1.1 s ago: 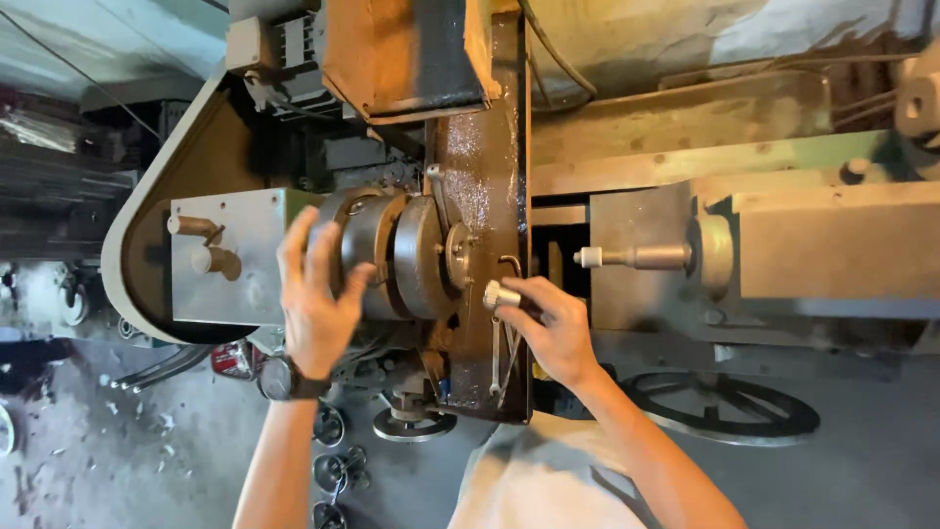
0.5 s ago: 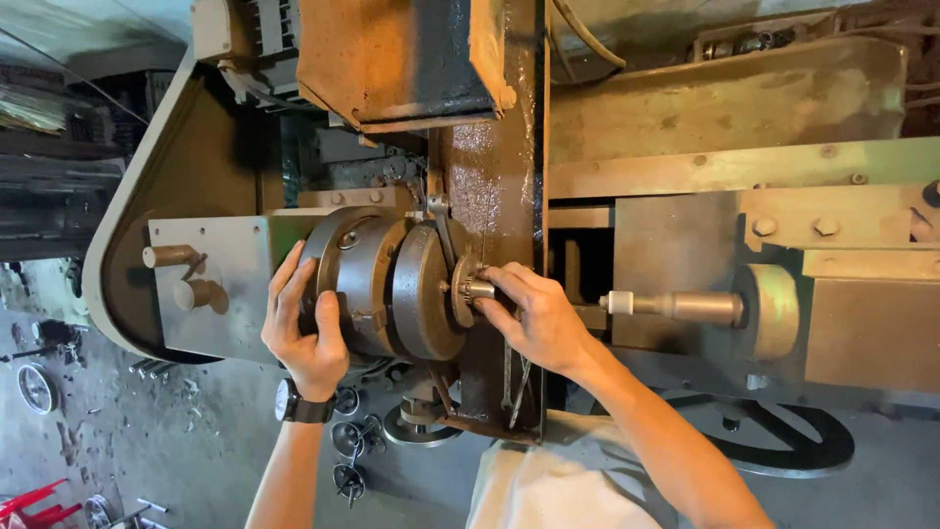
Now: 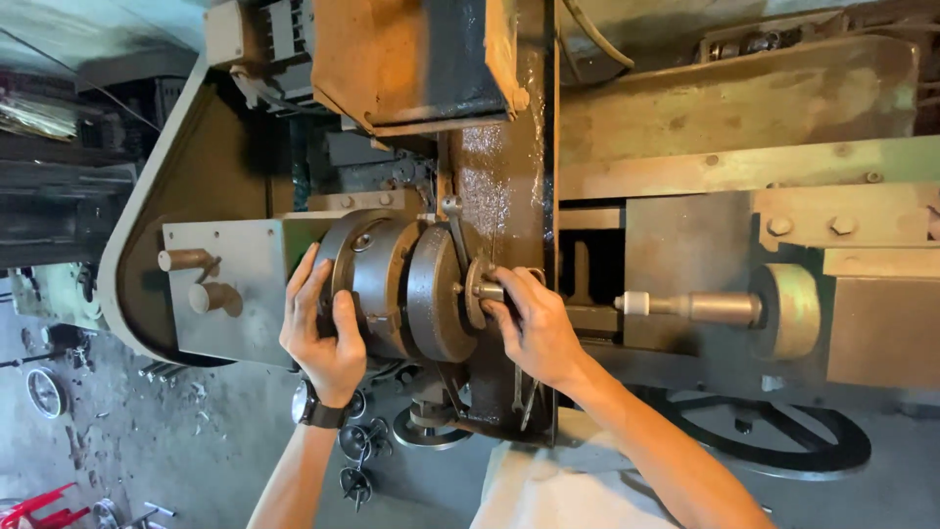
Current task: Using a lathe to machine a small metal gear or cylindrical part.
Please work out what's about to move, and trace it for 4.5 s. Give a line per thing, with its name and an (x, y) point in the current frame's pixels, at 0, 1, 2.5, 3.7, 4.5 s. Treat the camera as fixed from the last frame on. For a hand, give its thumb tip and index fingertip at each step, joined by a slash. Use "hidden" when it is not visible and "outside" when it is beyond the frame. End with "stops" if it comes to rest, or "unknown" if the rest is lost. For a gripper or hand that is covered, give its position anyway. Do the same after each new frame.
round lathe chuck: (401, 288) (402, 291) (397, 287) (394, 302) (365, 284)
long metal rod: hidden hidden hidden (505, 449) (480, 356)
left hand: (337, 295)/(323, 265) (337, 298)/(323, 264) (318, 303)/(301, 271) (325, 344)/(289, 331) (524, 236)/(528, 224)
right hand: (490, 313)/(492, 280) (497, 196)/(451, 221) (511, 235)/(505, 231) (520, 490)/(507, 471) (478, 395)/(467, 377)

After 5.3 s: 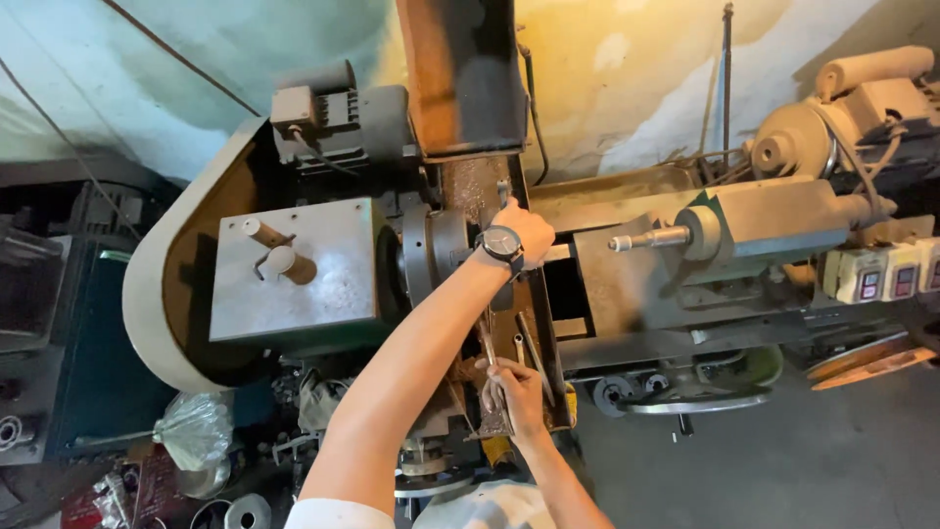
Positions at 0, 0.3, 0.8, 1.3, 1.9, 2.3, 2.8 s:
small metal gear: hidden hidden hidden (379, 270) (303, 287) (303, 287) hidden
long metal rod: (489, 350) (488, 348) (543, 362) (539, 347) (534, 358) stops
dirty gray rag: (320, 400) (320, 400) (322, 398) (323, 397) (324, 395) (343, 400) hidden
left hand: (534, 255)/(526, 247) (540, 260)/(529, 244) (545, 256)/(527, 246) (385, 280)/(370, 265) (284, 391)/(269, 380) (330, 417)/(315, 414) unknown
right hand: (502, 364)/(489, 369) (491, 366)/(477, 363) (561, 419)/(553, 417) (550, 389)/(553, 364) (375, 386)/(370, 372) (368, 385)/(373, 383) (660, 369)/(666, 360)

